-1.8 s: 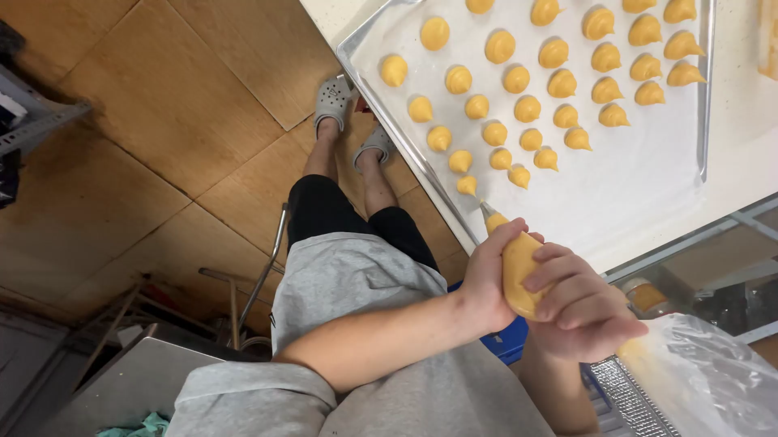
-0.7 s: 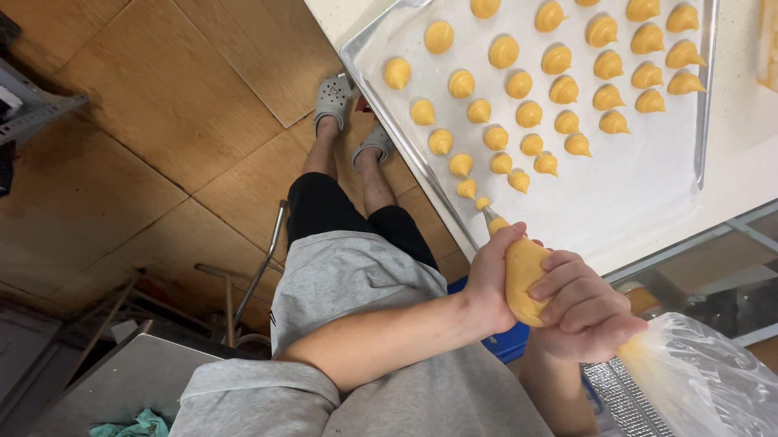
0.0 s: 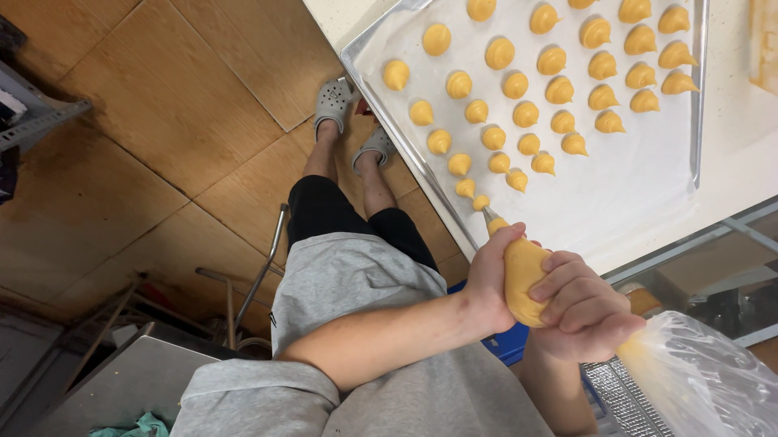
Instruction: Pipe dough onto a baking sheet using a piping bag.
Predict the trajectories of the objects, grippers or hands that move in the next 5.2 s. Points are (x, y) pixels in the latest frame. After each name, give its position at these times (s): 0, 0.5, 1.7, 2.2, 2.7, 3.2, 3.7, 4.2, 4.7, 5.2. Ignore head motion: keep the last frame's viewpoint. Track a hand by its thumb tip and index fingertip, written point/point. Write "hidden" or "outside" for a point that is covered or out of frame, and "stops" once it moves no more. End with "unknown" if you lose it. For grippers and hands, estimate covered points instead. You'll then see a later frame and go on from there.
clear piping bag of yellow dough: (523, 283) (526, 283) outside outside outside outside outside outside outside outside
left hand: (518, 226)/(530, 243) (522, 227)/(534, 244) (746, 309)/outside (750, 256)/outside (754, 252)/outside (750, 252)/outside (746, 253)/outside (746, 252)/outside (749, 255)/outside (748, 258)/outside
right hand: (649, 326)/(569, 330) (653, 328)/(573, 332) outside outside outside outside outside outside outside outside

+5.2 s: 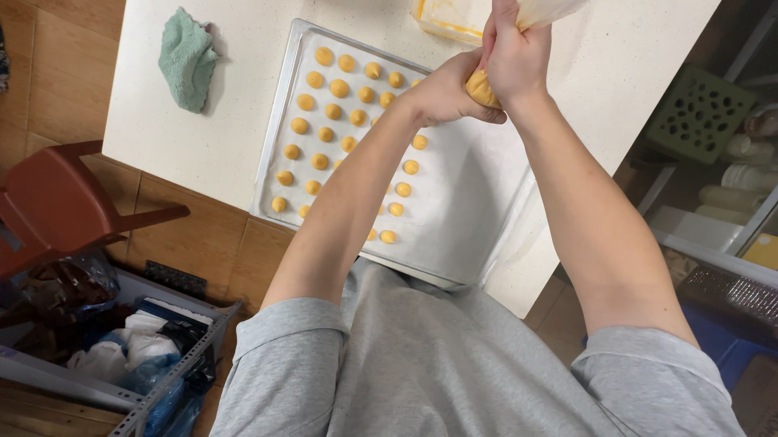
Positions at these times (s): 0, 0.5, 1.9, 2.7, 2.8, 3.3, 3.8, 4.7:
clear piping bag of yellow dough: (483, 89) (494, 84) (472, 95) (473, 94) (474, 94) (472, 94) (484, 89) (464, 102)
left hand: (499, 124)/(509, 70) (509, 126)/(521, 67) (486, 132)/(495, 75) (488, 129)/(498, 69) (488, 129)/(496, 67) (488, 128)/(499, 68) (493, 128)/(507, 70) (478, 132)/(482, 89)
right hand: outside/(495, 46) outside/(511, 28) (481, 11)/(477, 52) (483, 9)/(483, 55) (484, 9)/(483, 53) (484, 8)/(483, 56) outside/(497, 47) (468, 26)/(468, 69)

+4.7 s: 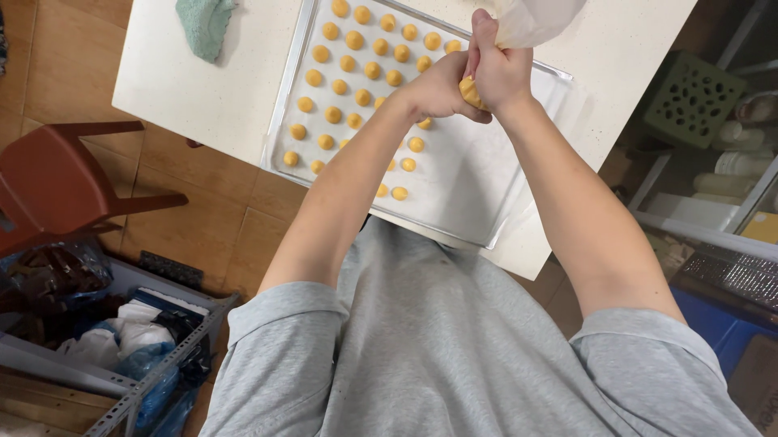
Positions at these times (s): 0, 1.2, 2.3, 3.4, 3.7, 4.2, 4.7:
clear piping bag of yellow dough: (472, 92) (471, 92) (474, 95) (489, 185) (459, 176) (446, 174) (444, 168)
left hand: (485, 123)/(490, 80) (484, 123)/(490, 81) (486, 129)/(496, 85) (477, 151)/(501, 155) (458, 151)/(474, 154) (446, 146)/(456, 150) (447, 142)/(456, 144)
right hand: (481, 13)/(478, 58) (482, 12)/(478, 58) (492, 15)/(483, 61) (536, 162)/(504, 184) (475, 138)/(475, 176) (459, 138)/(467, 174) (450, 130)/(457, 163)

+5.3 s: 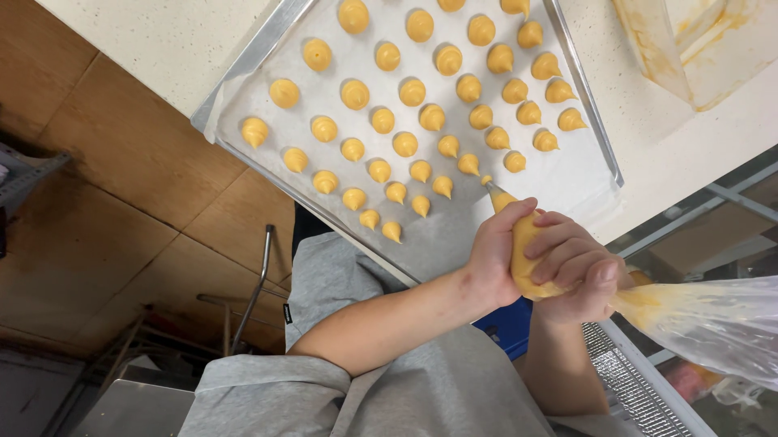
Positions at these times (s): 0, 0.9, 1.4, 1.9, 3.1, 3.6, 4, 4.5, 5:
clear piping bag of yellow dough: (525, 257) (529, 260) (531, 262) (540, 306) (495, 273) (496, 276) (499, 277) (506, 297) (475, 275)
left hand: (527, 202)/(540, 216) (529, 204)/(543, 220) (530, 206)/(546, 221) (536, 238)/(550, 249) (498, 217)/(513, 232) (500, 219)/(513, 234) (501, 220)/(516, 235) (504, 233)/(520, 248) (481, 219)/(494, 232)
right hand: (610, 267)/(564, 287) (618, 267)/(572, 288) (622, 269)/(576, 290) (636, 335)/(581, 341) (558, 283)/(529, 306) (561, 284)/(530, 306) (570, 288)/(536, 306) (587, 324)/(544, 331) (528, 283)/(507, 303)

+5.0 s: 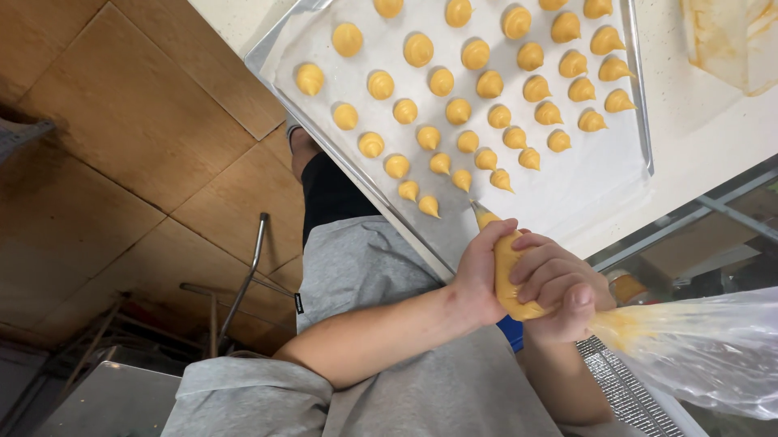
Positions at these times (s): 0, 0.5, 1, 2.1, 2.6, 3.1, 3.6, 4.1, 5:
clear piping bag of yellow dough: (509, 277) (506, 277) (507, 276) (534, 304) (491, 287) (491, 281) (492, 281) (494, 282) (501, 285)
left hand: (511, 221)/(524, 235) (509, 221)/(523, 236) (510, 220)/(525, 236) (532, 237)/(557, 256) (495, 232)/(503, 244) (495, 228)/(505, 240) (498, 230)/(509, 244) (498, 229)/(514, 244) (502, 229)/(523, 246)
right hand: (586, 287)/(548, 307) (580, 283)/(546, 306) (581, 284)/(547, 306) (633, 324)/(582, 335) (562, 301)/(531, 315) (559, 293)/(530, 312) (561, 293)/(532, 311) (563, 292)/(535, 311) (579, 297)/(546, 314)

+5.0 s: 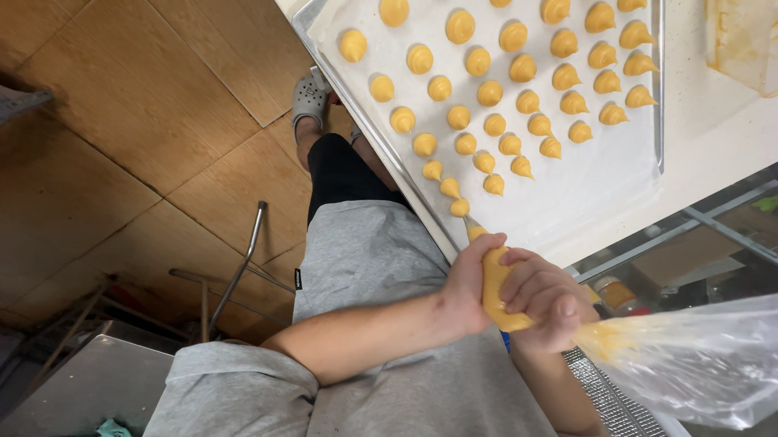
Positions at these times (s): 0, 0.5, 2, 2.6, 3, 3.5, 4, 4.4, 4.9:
clear piping bag of yellow dough: (496, 289) (625, 342) (700, 191) (698, 190) (698, 189) (700, 191) (698, 193) stops
left hand: (498, 236)/(517, 254) (593, 306)/(600, 307) (683, 138)/(707, 156) (672, 142)/(706, 159) (670, 142)/(708, 158) (674, 144)/(716, 162) (673, 144)/(714, 164) (666, 147)/(706, 165) (666, 148)/(710, 168)
right hand: (572, 301)/(538, 318) (752, 371)/(683, 384) outside/(755, 218) outside/(758, 213) outside/(765, 213) outside/(757, 214) outside/(760, 220) outside/(765, 217) outside/(759, 222)

